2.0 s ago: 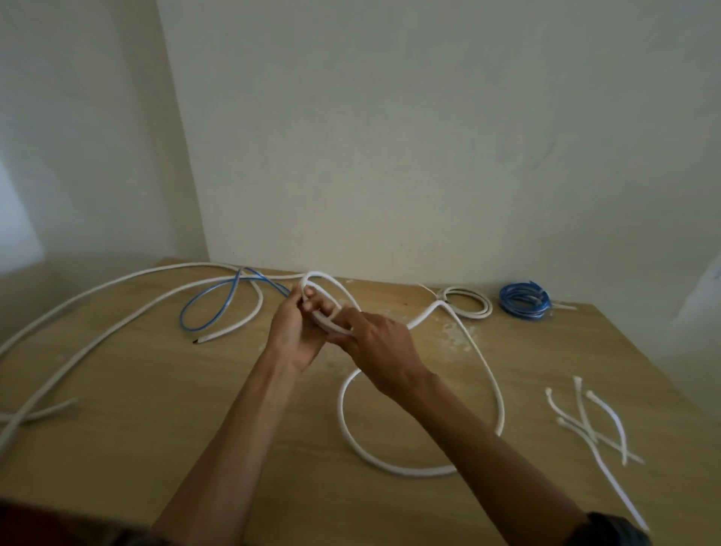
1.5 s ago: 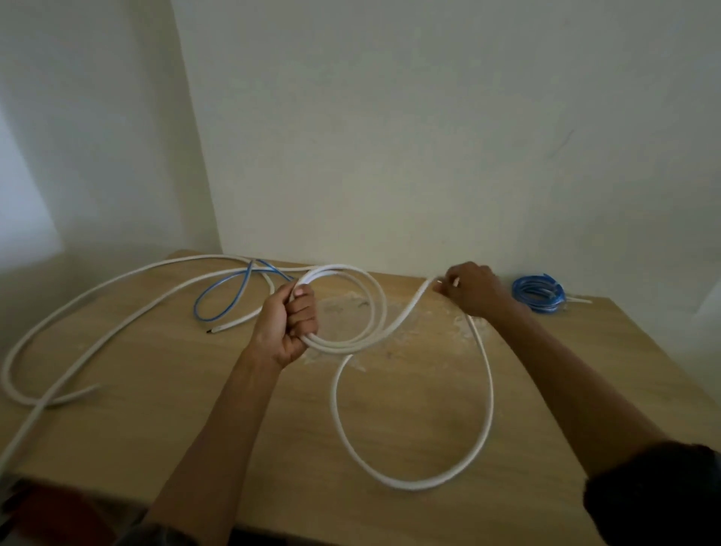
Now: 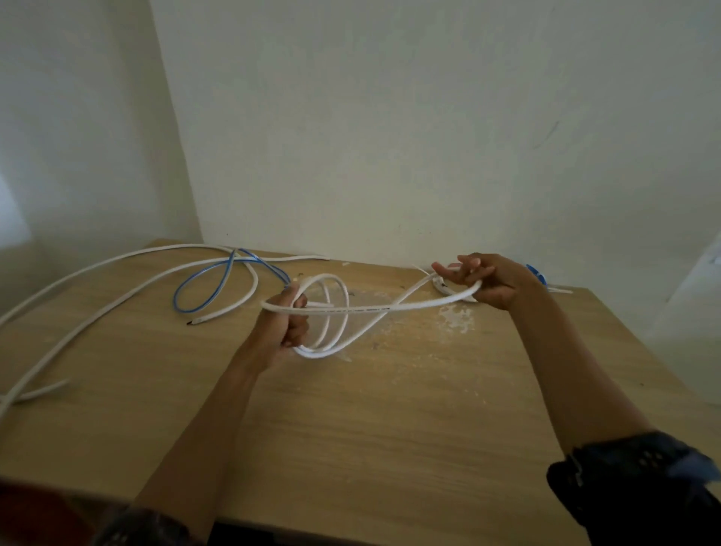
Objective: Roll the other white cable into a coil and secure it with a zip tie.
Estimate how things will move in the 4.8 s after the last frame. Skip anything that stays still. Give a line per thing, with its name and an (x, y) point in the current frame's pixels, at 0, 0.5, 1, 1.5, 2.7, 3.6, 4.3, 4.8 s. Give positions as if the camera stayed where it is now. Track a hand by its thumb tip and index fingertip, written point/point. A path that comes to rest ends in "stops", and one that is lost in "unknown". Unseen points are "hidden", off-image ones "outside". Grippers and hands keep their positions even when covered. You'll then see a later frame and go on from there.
thick white cable: (344, 310) (347, 298) (344, 284) (334, 261) (357, 305) (368, 339) (370, 336) (389, 341)
left hand: (297, 284)/(293, 310) (326, 277)/(316, 301) (314, 318)/(298, 318) (308, 259)/(304, 283) (309, 255)/(310, 270) (344, 306)/(343, 330) (357, 301)/(354, 313) (362, 303)/(362, 326)
right hand: (462, 266)/(449, 264) (438, 254)/(441, 266) (468, 246)/(481, 262) (456, 266)/(442, 278) (395, 302)/(431, 320) (421, 268)/(402, 287) (363, 279)/(372, 276) (415, 287)/(408, 302)

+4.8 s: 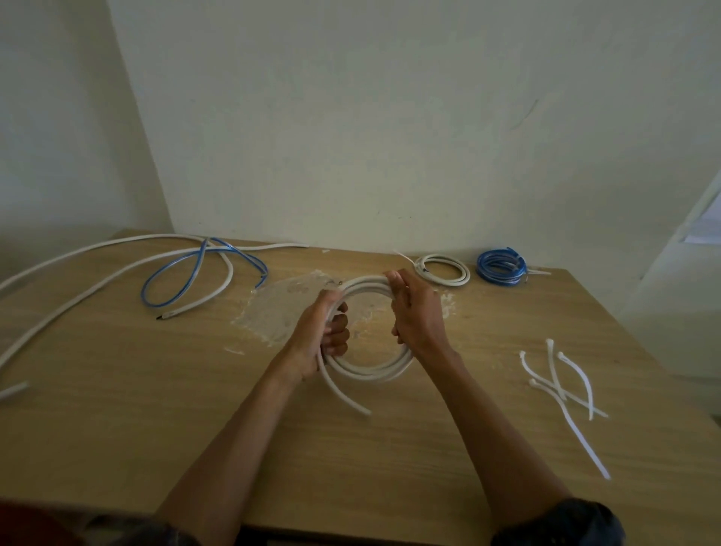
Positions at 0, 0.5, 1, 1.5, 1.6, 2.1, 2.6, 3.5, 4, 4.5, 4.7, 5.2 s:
thick white cable: (367, 329) (319, 305) (332, 303) (367, 322) (373, 321) (364, 327) (393, 327) (402, 358) (374, 302) (369, 330) (375, 337) (382, 341)
white zip tie: (562, 391) (562, 391) (562, 391) (562, 391) (562, 391) (562, 391) (562, 391) (558, 391) (496, 296) (373, 320) (372, 312) (363, 299)
left hand: (339, 291)/(339, 314) (272, 295)/(282, 318) (295, 290)/(296, 309) (322, 297)/(332, 336) (332, 297)/(339, 334) (321, 299)/(327, 338) (416, 384)/(402, 375) (444, 407)/(401, 394) (385, 311)/(369, 347) (339, 294)/(353, 331) (350, 297)/(370, 324) (363, 296)/(383, 296)
right hand: (393, 272)/(386, 289) (347, 329)/(353, 351) (369, 316)/(389, 316) (411, 306)/(389, 322) (416, 302)/(402, 324) (417, 298)/(403, 331) (441, 296)/(437, 326) (516, 364)/(540, 364) (486, 297)/(486, 294) (373, 331)/(374, 322) (383, 335)/(379, 325) (379, 327)/(380, 318)

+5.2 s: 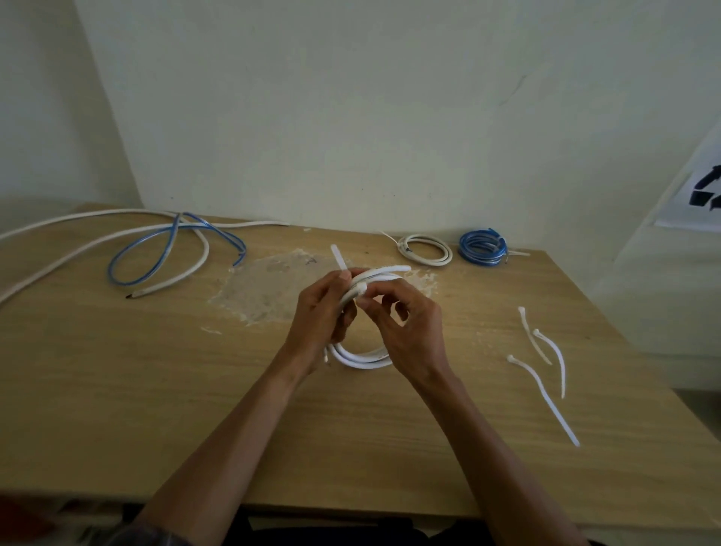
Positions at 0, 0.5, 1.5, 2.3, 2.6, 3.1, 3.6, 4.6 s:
thick white cable: (365, 317) (367, 322) (364, 317) (362, 319) (360, 317) (355, 315) (352, 312) (394, 333)
white zip tie: (347, 274) (357, 269) (356, 275) (354, 278) (352, 276) (346, 284) (333, 292) (376, 320)
left hand: (346, 272)/(367, 273) (356, 273)/(371, 266) (357, 279)/(365, 279) (354, 284)/(363, 279) (346, 282)/(357, 279) (336, 274)/(358, 268) (316, 262)/(334, 282) (379, 290)/(381, 331)
right hand: (362, 304)/(363, 294) (366, 278)/(360, 278) (362, 284)/(353, 285) (360, 282)/(353, 293) (354, 283)/(366, 255) (349, 269)/(348, 266) (352, 311)/(349, 304) (421, 226)/(399, 242)

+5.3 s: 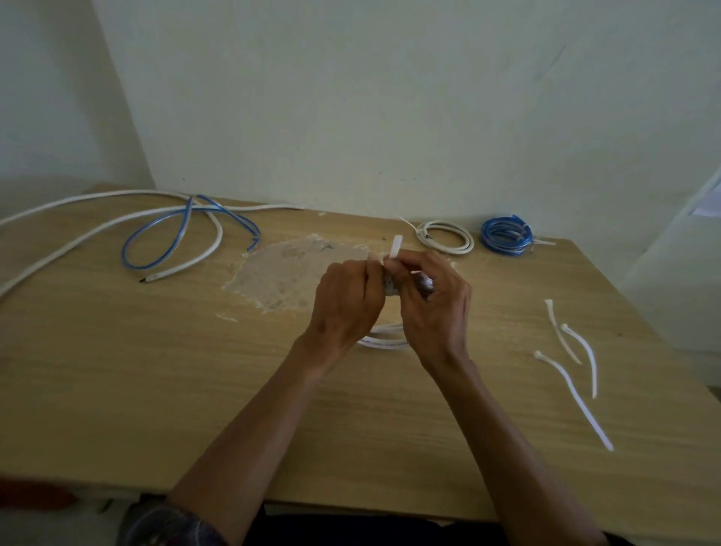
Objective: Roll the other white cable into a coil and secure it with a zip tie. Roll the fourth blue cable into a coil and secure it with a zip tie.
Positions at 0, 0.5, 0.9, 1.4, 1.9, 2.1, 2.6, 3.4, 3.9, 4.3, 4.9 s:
thick white cable: (385, 310) (392, 307) (367, 305) (397, 282) (439, 224) (448, 225) (443, 227) stops
white zip tie: (392, 254) (384, 246) (339, 240) (365, 226) (383, 215) (396, 227) (398, 232) stops
short blue cable: (182, 232) (182, 232) (182, 232) (182, 232) (182, 232) (182, 232) (182, 232) (182, 232) (182, 232) (224, 231) (362, 301)
left hand: (374, 253)/(376, 294) (368, 257)/(374, 296) (332, 244)/(350, 286) (344, 246)/(360, 282) (415, 225)/(420, 249) (409, 268)/(395, 250) (406, 270)/(395, 248) (371, 267)/(372, 265) (186, 287)/(168, 264) (231, 251)/(230, 254) (328, 300)/(332, 298)
right hand: (393, 263)/(391, 258) (383, 258)/(380, 258) (373, 264)/(385, 268) (434, 246)/(423, 262) (466, 239)/(468, 240) (476, 224)/(473, 230) (464, 227)/(483, 228) (383, 270)/(392, 249) (258, 327)/(261, 304) (272, 310)/(271, 296) (431, 265)/(419, 271)

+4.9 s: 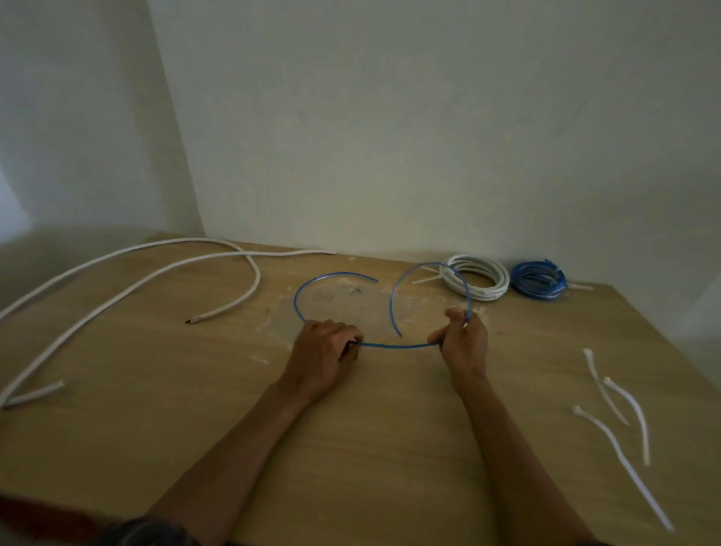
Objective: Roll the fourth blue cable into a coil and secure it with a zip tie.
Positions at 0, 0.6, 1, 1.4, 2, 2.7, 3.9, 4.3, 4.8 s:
short blue cable: (389, 346) (374, 323) (391, 305) (407, 288) (427, 310) (417, 335) (370, 313) (367, 338) (359, 316)
left hand: (355, 345)/(358, 343) (329, 314)/(332, 298) (337, 316)/(330, 319) (320, 305)/(313, 305) (354, 356)/(367, 325) (313, 292)/(328, 322) (324, 304)/(332, 312) (336, 309)/(322, 334) (293, 292)/(295, 303)
right hand: (457, 311)/(445, 317) (371, 327)/(367, 333) (481, 290)/(449, 312) (479, 296)/(451, 309) (492, 327)/(480, 319) (472, 331)/(456, 319) (331, 358)/(344, 362) (379, 318)/(383, 300) (379, 336)/(384, 330)

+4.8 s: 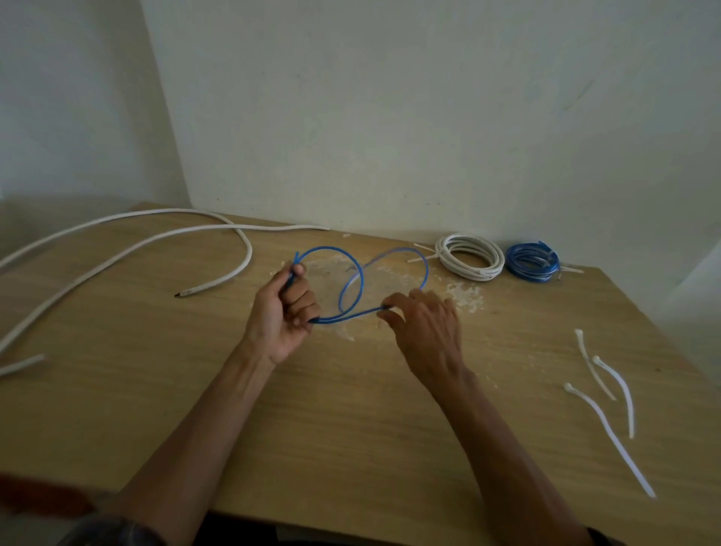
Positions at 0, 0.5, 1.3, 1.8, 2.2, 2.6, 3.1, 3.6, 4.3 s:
short blue cable: (358, 293) (357, 306) (363, 290) (328, 281) (301, 288) (341, 302) (351, 311) (308, 292) (356, 326)
left hand: (292, 265)/(295, 277) (288, 265)/(291, 273) (298, 263)/(305, 292) (306, 261)/(328, 278) (273, 260)/(283, 277) (300, 266)/(306, 285) (324, 273)/(311, 305) (257, 269)/(258, 299) (316, 270)/(331, 317)
right hand: (379, 312)/(384, 307) (411, 302)/(416, 300) (449, 233)/(421, 237) (334, 294)/(324, 275) (301, 345)/(292, 303) (339, 333)/(345, 329) (367, 303)/(378, 288) (356, 310)/(348, 356) (386, 307)/(376, 286)

